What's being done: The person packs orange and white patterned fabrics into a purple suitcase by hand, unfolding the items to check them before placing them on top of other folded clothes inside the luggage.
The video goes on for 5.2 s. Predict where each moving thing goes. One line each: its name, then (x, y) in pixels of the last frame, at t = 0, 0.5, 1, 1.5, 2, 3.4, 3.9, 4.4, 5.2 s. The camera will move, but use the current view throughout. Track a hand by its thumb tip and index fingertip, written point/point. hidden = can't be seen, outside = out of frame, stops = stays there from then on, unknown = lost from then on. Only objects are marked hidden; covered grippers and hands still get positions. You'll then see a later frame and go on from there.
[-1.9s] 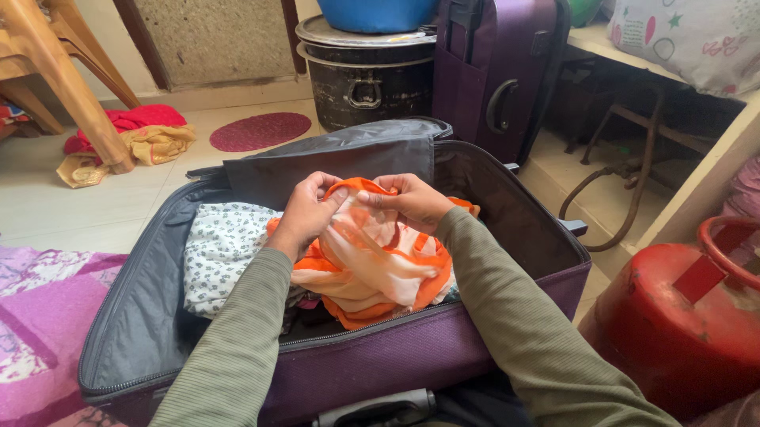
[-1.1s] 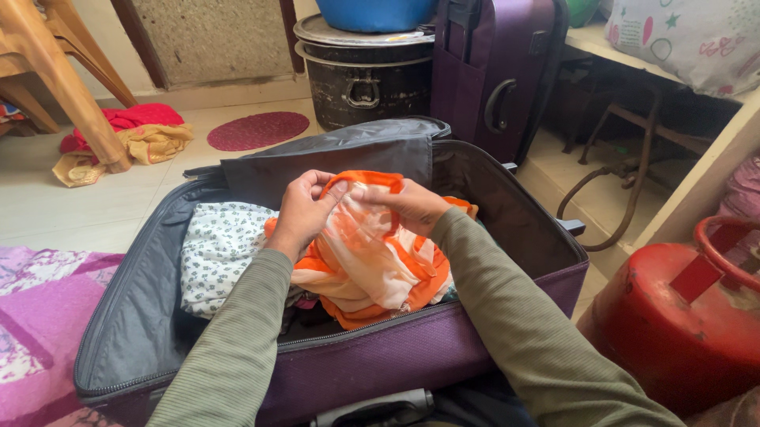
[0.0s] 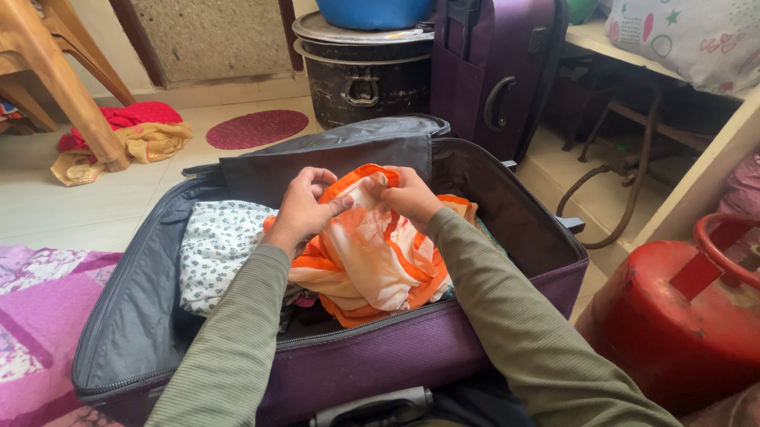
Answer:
left hand: (351, 200)/(334, 180) (348, 196)/(328, 175) (348, 197)/(327, 176) (345, 200)/(319, 179) (343, 201)/(315, 179) (337, 180)/(334, 183) (347, 189)/(345, 188) stops
right hand: (363, 182)/(361, 186) (363, 196)/(369, 201) (362, 190)/(360, 188) (362, 192)/(367, 185) (361, 194)/(368, 190) (356, 231)/(365, 212) (351, 196)/(344, 184) (354, 204)/(365, 210) (346, 219)/(359, 221)

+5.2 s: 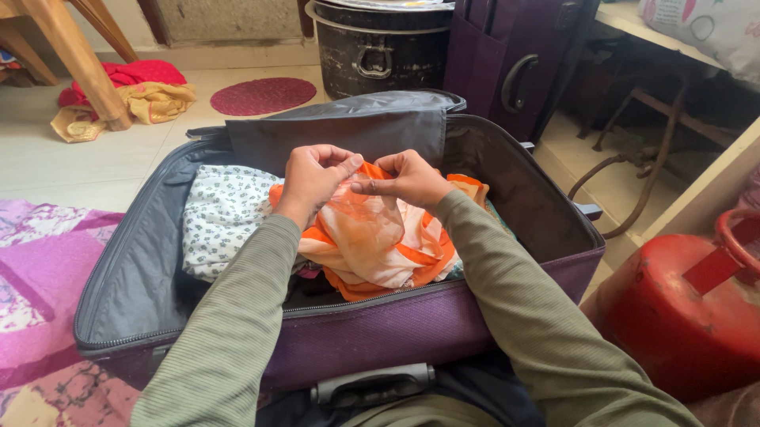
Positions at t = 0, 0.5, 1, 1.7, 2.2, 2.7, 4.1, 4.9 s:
left hand: (359, 159)/(356, 160) (357, 156)/(358, 162) (359, 153)/(356, 151) (359, 153)/(347, 141) (357, 146)/(341, 133) (304, 131)/(289, 128) (304, 141)/(267, 129) (276, 132)/(235, 125)
right hand: (356, 189)/(369, 193) (360, 189)/(366, 189) (363, 192)/(371, 194) (362, 196)/(364, 194) (362, 189)/(359, 186) (364, 197)/(355, 186) (365, 196)/(360, 194) (371, 203)/(356, 194)

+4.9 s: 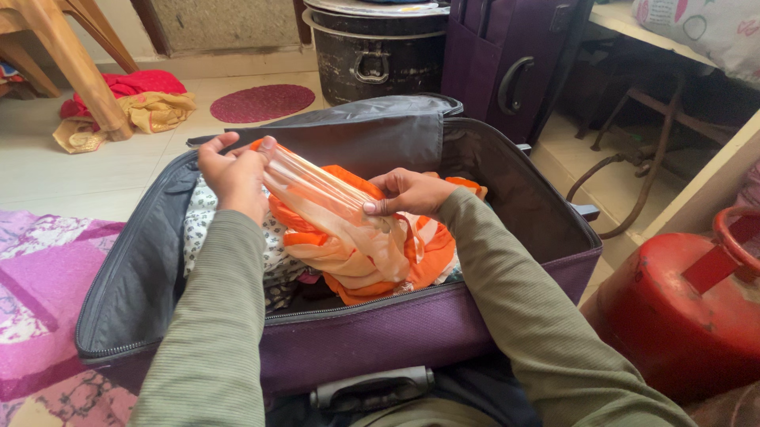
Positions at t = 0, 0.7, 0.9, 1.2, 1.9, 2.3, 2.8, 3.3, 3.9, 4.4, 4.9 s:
orange and cream patterned cloth: (362, 231) (365, 229) (363, 221) (365, 219) (363, 216) (379, 237) (372, 231) (362, 220) (364, 228) stops
left hand: (271, 142)/(231, 136) (299, 136)/(270, 129) (296, 132)/(271, 124) (300, 127)/(276, 117) (301, 121)/(276, 103) (391, 222)/(383, 208) (356, 155)/(360, 155) (321, 130)/(320, 122) (335, 147)/(336, 155) (326, 135)/(324, 147) (315, 139)/(312, 150)
right hand: (367, 209)/(352, 201) (363, 185)/(366, 196) (386, 145)/(379, 152) (397, 132)/(386, 134) (408, 124)/(394, 121) (385, 143)/(375, 141) (375, 146)/(366, 179) (375, 165)/(365, 171) (374, 165)/(365, 178) (372, 182)/(364, 180) (372, 177)/(365, 179)

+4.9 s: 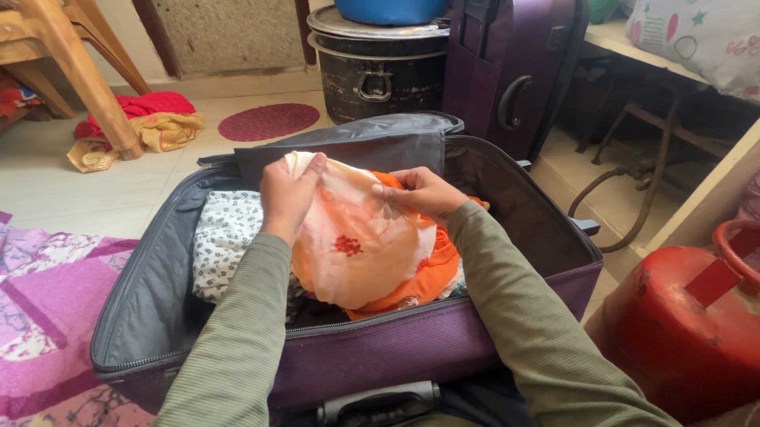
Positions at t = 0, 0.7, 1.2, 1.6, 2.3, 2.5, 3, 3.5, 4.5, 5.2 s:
left hand: (322, 156)/(319, 166) (319, 148)/(309, 164) (349, 182)/(324, 167) (338, 174)/(318, 167) (327, 170)/(306, 162) (343, 169)/(331, 170) (354, 196)/(332, 174) (271, 163)/(243, 156) (326, 157)/(301, 140) (306, 142)/(284, 131)
right hand: (377, 192)/(370, 194) (381, 183)/(371, 185) (390, 165)/(381, 166) (377, 203)/(368, 184) (378, 205)/(376, 189) (377, 206)/(373, 193) (377, 213)/(368, 196) (381, 198)/(381, 199) (373, 211)/(363, 198) (372, 236)/(356, 220)

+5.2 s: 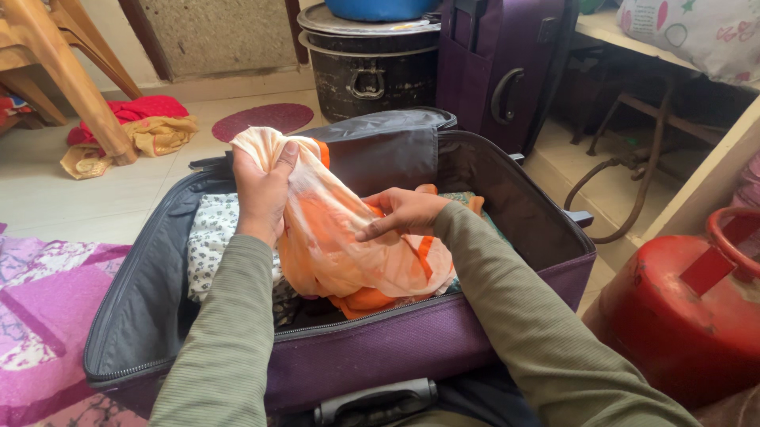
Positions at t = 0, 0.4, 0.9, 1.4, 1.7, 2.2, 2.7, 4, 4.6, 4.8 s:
orange and cream patterned cloth: (350, 237) (347, 236) (342, 237) (339, 239) (345, 242) (361, 257) (362, 260) (343, 233) (354, 243) (353, 241)
left hand: (293, 143)/(271, 132) (283, 146)/(252, 134) (282, 151)/(239, 141) (259, 147)/(221, 144) (274, 154)/(244, 155) (349, 198)/(336, 183) (361, 199)/(359, 226) (250, 124)/(259, 124) (268, 195)/(272, 198) (272, 197)/(271, 192)
right hand: (362, 236)/(347, 220) (354, 237)/(359, 233) (361, 248)/(365, 240) (365, 253)/(369, 246) (362, 236)/(361, 235) (362, 233)/(359, 230) (364, 221)/(354, 223) (373, 202)/(358, 196) (410, 154)/(425, 152) (417, 145)/(438, 149)

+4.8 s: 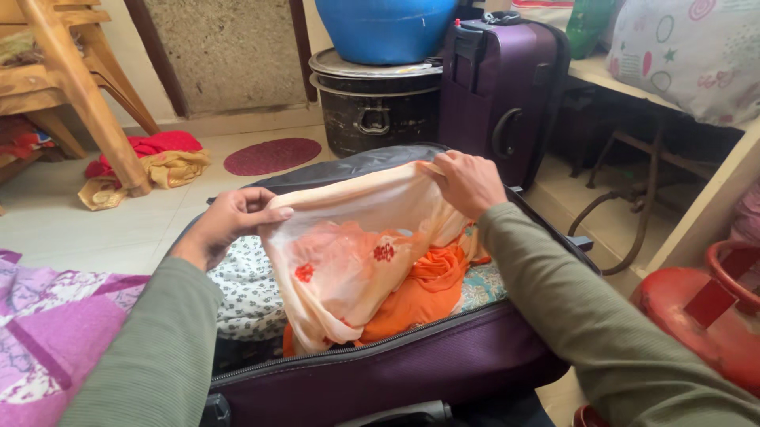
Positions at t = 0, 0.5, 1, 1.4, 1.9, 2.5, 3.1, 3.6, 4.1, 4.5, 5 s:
orange and cream patterned cloth: (362, 261) (360, 256) (346, 252) (350, 261) (351, 255) (346, 255) (363, 245) (344, 269) (343, 269) (355, 275) (358, 276)
left hand: (286, 218)/(284, 214) (256, 242)/(255, 230) (194, 186)/(194, 171) (214, 227)/(210, 217) (206, 175)/(198, 170) (224, 212)/(221, 209) (191, 213)/(183, 207) (194, 194)/(187, 186) (241, 189)/(249, 182) (298, 218)/(302, 216) (319, 263)/(319, 256)
right hand: (423, 169)/(442, 172) (455, 171)/(458, 168) (447, 153)/(441, 156) (490, 165)/(481, 152) (479, 184)/(483, 184) (472, 143)/(462, 144) (541, 126)/(554, 114) (454, 203)/(465, 178) (353, 252)/(329, 212) (356, 255)/(356, 255) (353, 261)/(347, 261)

